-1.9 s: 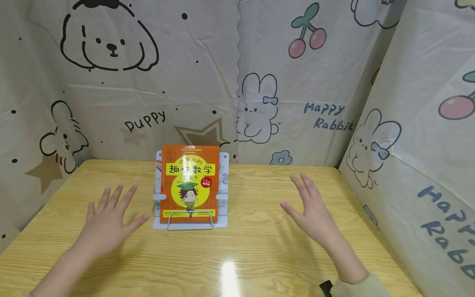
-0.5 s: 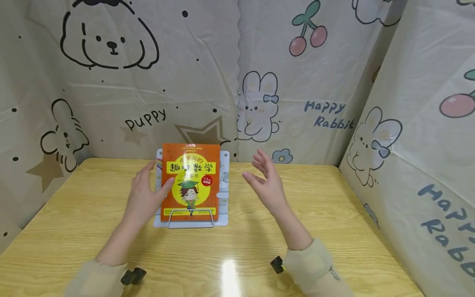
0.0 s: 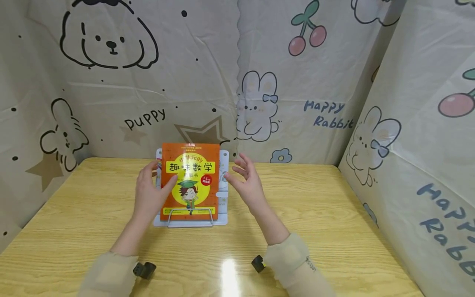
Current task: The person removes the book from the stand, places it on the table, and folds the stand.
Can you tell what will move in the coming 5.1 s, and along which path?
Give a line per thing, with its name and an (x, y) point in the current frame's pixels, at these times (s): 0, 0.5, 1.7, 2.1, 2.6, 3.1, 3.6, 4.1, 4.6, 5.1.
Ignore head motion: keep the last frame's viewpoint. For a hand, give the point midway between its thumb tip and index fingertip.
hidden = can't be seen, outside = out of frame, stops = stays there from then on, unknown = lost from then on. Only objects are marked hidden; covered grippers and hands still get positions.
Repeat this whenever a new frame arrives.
orange children's math book: (190, 181) (190, 181) (190, 181) (190, 181) (190, 179) (189, 176) (189, 171) (190, 162) (192, 154) (197, 146)
left hand: (169, 167) (172, 166) (173, 167) (171, 168) (167, 167) (165, 163) (164, 159) (164, 150) (165, 141) (167, 135)
right hand: (232, 163) (220, 166) (213, 168) (217, 170) (217, 170) (217, 166) (217, 161) (219, 152) (222, 145) (228, 139)

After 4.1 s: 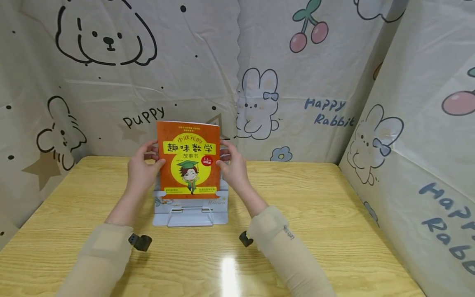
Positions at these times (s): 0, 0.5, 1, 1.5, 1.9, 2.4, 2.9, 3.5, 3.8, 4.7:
orange children's math book: (189, 161) (192, 152) (196, 144) (206, 139) (222, 137) (244, 143) (266, 156) (280, 173) (283, 183) (288, 197)
left hand: (163, 149) (164, 140) (166, 133) (173, 127) (186, 128) (207, 134) (229, 145) (247, 162) (252, 172) (262, 186)
right hand: (219, 151) (222, 144) (228, 138) (240, 131) (256, 130) (278, 134) (298, 142) (309, 158) (309, 169) (308, 183)

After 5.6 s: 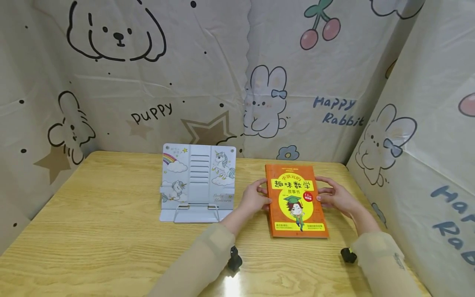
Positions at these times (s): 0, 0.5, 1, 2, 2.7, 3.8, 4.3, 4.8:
left hand: (268, 189) (268, 191) (267, 193) (267, 195) (262, 191) (218, 177) (191, 175) (172, 174)
right hand: (313, 185) (312, 189) (310, 191) (309, 192) (294, 181) (270, 171) (254, 174) (243, 176)

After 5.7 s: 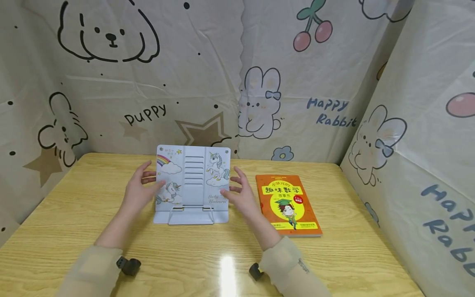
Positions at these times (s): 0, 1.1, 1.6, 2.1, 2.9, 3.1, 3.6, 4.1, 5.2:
pale blue unicorn book stand: (192, 184) (192, 184) (195, 184) (197, 185) (202, 186) (203, 187) (206, 186) (209, 187) (212, 187)
left hand: (160, 169) (163, 165) (164, 166) (166, 169) (171, 174) (171, 175) (175, 179) (179, 181) (187, 187)
right hand: (228, 177) (224, 176) (226, 174) (228, 173) (232, 170) (232, 169) (231, 168) (231, 166) (230, 163)

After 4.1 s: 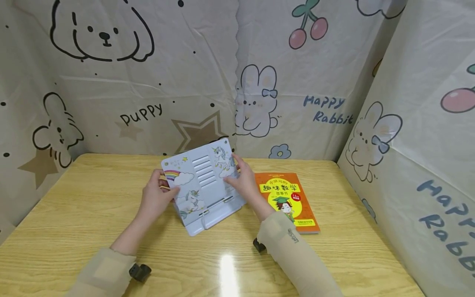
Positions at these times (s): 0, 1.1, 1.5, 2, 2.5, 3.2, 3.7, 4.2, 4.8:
left hand: (176, 181) (184, 186) (185, 188) (176, 177) (177, 174) (178, 174) (179, 176) (181, 177) (182, 181)
right hand: (228, 165) (227, 162) (227, 162) (220, 171) (211, 181) (208, 184) stops

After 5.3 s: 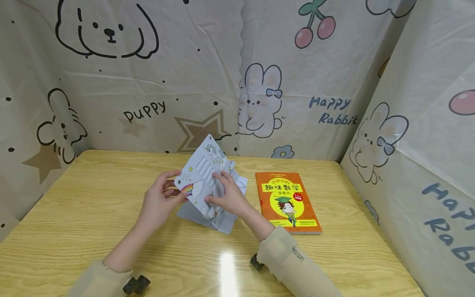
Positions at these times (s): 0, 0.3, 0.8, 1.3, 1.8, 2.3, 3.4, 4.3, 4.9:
pale blue unicorn book stand: (212, 185) (211, 185) (211, 185) (210, 186) (210, 186) (210, 186) (215, 186) (220, 186) (221, 188)
left hand: (186, 182) (188, 184) (189, 189) (191, 192) (191, 192) (191, 189) (208, 185) (215, 180) (201, 178)
right hand: (210, 184) (210, 185) (211, 186) (212, 187) (212, 187) (215, 186) (219, 192) (221, 191) (225, 189)

